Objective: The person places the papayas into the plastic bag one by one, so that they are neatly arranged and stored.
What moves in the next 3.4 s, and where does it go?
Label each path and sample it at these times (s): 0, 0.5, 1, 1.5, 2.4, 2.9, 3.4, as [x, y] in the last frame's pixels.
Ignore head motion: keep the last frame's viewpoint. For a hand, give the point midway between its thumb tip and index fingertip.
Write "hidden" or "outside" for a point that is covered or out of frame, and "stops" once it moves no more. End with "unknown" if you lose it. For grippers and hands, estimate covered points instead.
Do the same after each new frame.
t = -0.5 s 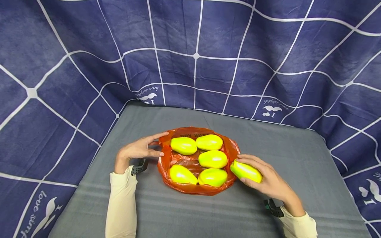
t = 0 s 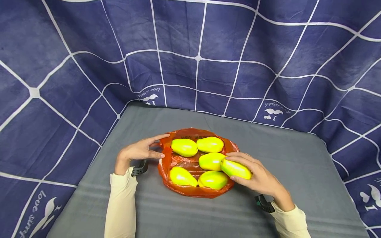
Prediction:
yellow-green papaya: [236, 170] [228, 165] [221, 162] [215, 160] [193, 158] [184, 160] [183, 161]
right hand: [227, 171] [218, 167] [213, 164] [206, 162] [184, 161] [174, 162] [172, 161]

